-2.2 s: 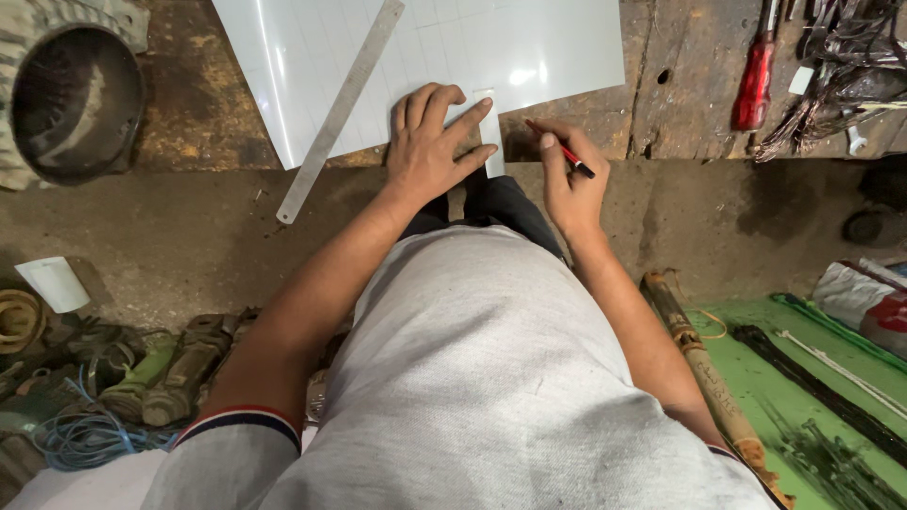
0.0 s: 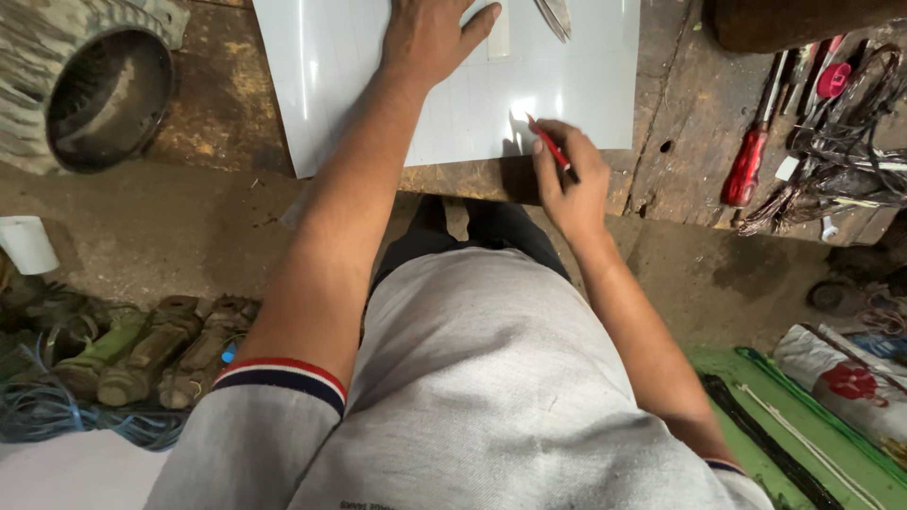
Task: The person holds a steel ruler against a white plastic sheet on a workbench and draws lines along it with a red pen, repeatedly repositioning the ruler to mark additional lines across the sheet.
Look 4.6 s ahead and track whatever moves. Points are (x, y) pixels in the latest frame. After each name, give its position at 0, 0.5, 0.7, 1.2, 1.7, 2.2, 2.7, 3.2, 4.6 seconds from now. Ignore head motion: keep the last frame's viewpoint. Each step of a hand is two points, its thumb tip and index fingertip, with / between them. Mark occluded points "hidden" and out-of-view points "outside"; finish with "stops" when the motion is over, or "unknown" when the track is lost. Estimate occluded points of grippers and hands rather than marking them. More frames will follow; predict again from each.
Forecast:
steel ruler: (295, 210) hidden hidden hidden (367, 130) (398, 138) (482, 91) (501, 78) (497, 83)
red pen: (553, 149) (538, 2) (540, 11) (499, 49) (523, 31) (606, 60) (537, 149) (533, 143) (532, 141)
small white plastic strip: hidden (503, 26) (498, 28) (483, 32) (520, 50) (555, 68) (588, 85) stops
right hand: (542, 138)/(543, 121) outside (522, 0)/outside (499, 60)/(494, 33) (508, 50)/(516, 16) (579, 81)/(594, 42) (511, 172)/(526, 136) (502, 184)/(524, 133) (498, 184)/(522, 134)

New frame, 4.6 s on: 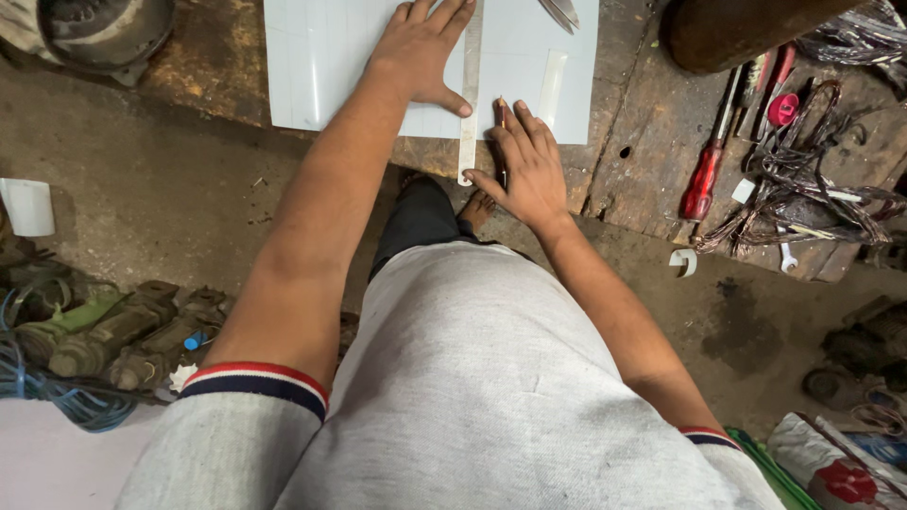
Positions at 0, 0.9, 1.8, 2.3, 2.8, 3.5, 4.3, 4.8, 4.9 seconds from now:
steel ruler: (471, 74) (471, 74) (472, 80) (472, 79) (424, 83) stops
red pen: (503, 137) (503, 138) (528, 120) (543, 110) (498, 156) (503, 163) (550, 206) (528, 184) (525, 178)
small white plastic strip: (551, 85) (551, 85) (554, 81) (555, 78) (484, 130) (492, 140) (487, 161) stops
left hand: (463, 118)/outside (466, 122)/(467, 1) (467, 129)/(471, 17) (467, 121)/(473, 3) (460, 148)/(472, 118) (486, 156)/(494, 124) (485, 169)/(492, 130) (481, 175)/(491, 136) (481, 175)/(492, 136)
right hand: (468, 174)/(495, 132) (498, 143)/(501, 110) unknown

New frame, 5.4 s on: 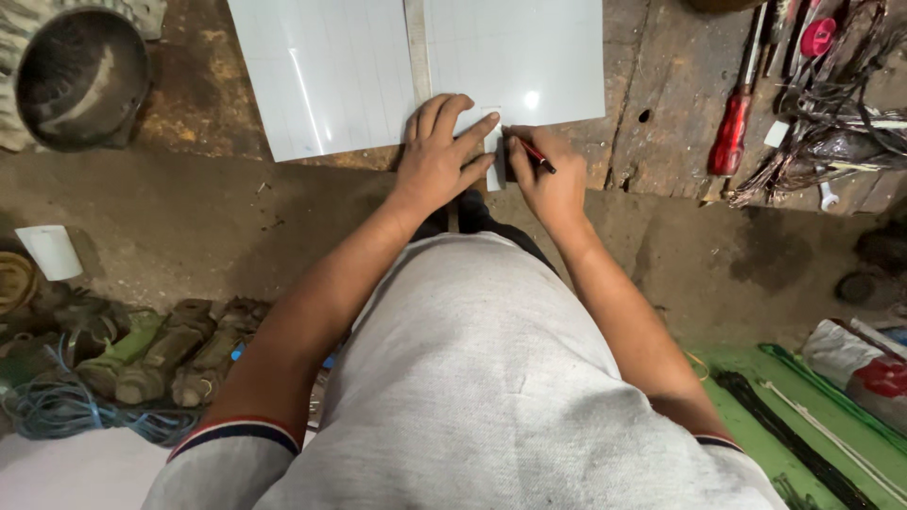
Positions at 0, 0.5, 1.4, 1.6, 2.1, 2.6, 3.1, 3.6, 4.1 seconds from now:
steel ruler: (421, 85) (421, 85) (421, 85) (421, 85) (421, 85) (417, 80) (473, 64) (478, 80) (482, 72)
red pen: (533, 153) (555, 153) (544, 69) outside outside (561, 100) (537, 120) stops
small white plastic strip: (493, 150) (488, 96) outside outside outside (559, 45) (552, 50) stops
left hand: (489, 161)/(495, 118) (487, 98)/(487, 53) outside outside outside (416, 92)/(408, 23) (466, 53)/outside (473, 65)/outside (474, 63)/outside
right hand: (512, 136)/(515, 125) (537, 140)/(536, 130) (531, 60)/(537, 49) outside outside (540, 117)/(544, 83) (519, 130)/(524, 103) (502, 158)/(521, 107) (499, 159)/(518, 106)

